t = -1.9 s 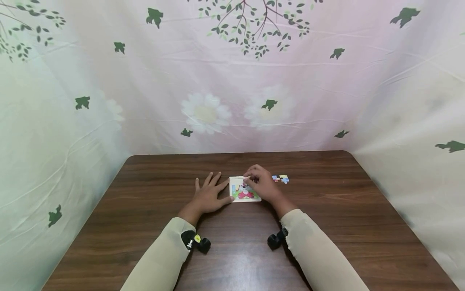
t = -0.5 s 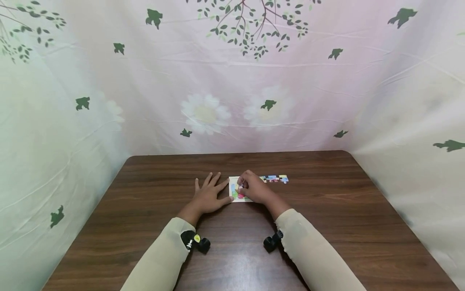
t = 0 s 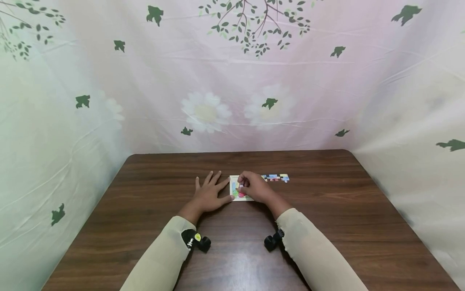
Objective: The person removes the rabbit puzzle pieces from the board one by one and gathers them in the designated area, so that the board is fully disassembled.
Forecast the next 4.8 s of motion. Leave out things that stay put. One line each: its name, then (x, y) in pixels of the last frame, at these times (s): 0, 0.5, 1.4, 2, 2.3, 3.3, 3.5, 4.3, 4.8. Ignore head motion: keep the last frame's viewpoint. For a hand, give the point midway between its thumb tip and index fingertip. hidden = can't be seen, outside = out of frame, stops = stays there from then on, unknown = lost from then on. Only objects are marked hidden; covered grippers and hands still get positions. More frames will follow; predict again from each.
light blue and cream puzzle piece: (235, 186) (235, 186) (238, 183) (254, 182) (258, 183) (264, 183) stops
right hand: (241, 188) (242, 187) (245, 183) (263, 182) (268, 182) (273, 183) (273, 183) (271, 185) (265, 181)

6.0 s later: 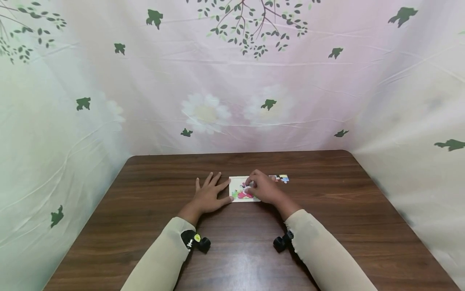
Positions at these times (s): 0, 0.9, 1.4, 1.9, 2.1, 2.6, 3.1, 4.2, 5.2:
rabbit face puzzle piece: (244, 188) (245, 187) (245, 186) (246, 185) (246, 186) (245, 186) (246, 185) (267, 182) (276, 184)
right hand: (248, 190) (248, 188) (248, 188) (249, 188) (249, 188) (249, 187) (252, 185) (273, 182) (283, 185)

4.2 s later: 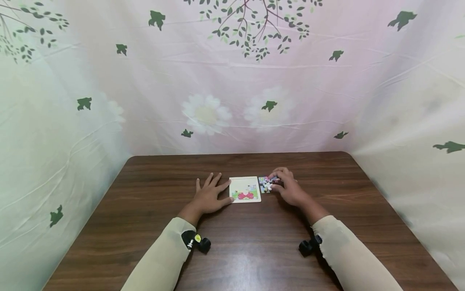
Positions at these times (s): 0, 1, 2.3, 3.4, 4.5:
rabbit face puzzle piece: (267, 184) (276, 186) stops
right hand: (273, 184) (283, 187) (282, 191) (278, 187) (256, 189)

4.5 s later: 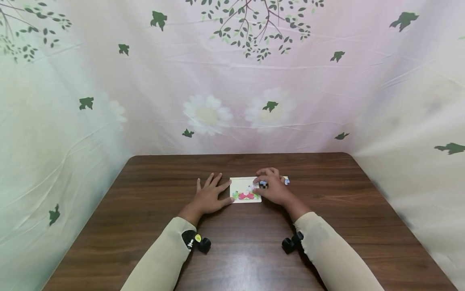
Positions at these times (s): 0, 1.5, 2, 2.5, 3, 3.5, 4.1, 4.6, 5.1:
pale blue and white puzzle piece: (253, 189) (252, 188) (253, 186) (255, 185) (265, 184) (274, 184) (281, 184) (286, 187) (287, 187)
right hand: (257, 189) (256, 189) (259, 186) (260, 185) (271, 185) (281, 185) (289, 185) (293, 187) (293, 187)

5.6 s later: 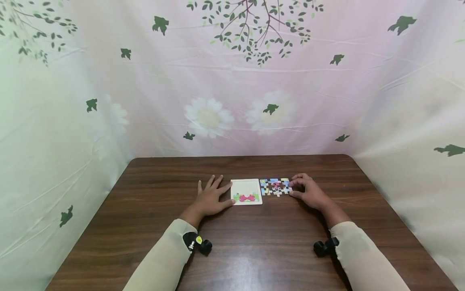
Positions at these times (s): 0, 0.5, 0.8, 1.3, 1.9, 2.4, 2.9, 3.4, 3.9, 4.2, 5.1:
right hand: (293, 190) (293, 190) (291, 190) (284, 186) (269, 185) (256, 187) (249, 192) (243, 199) stops

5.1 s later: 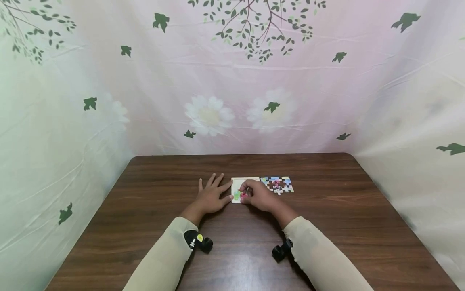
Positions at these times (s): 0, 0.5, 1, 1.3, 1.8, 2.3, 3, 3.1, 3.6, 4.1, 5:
green corner puzzle piece: (238, 195) (238, 195) (240, 196) (243, 192) (256, 191) (261, 194) (268, 197) stops
right hand: (244, 198) (244, 198) (245, 197) (248, 193) (263, 193) (269, 195) (276, 199) (276, 200) (275, 204) stops

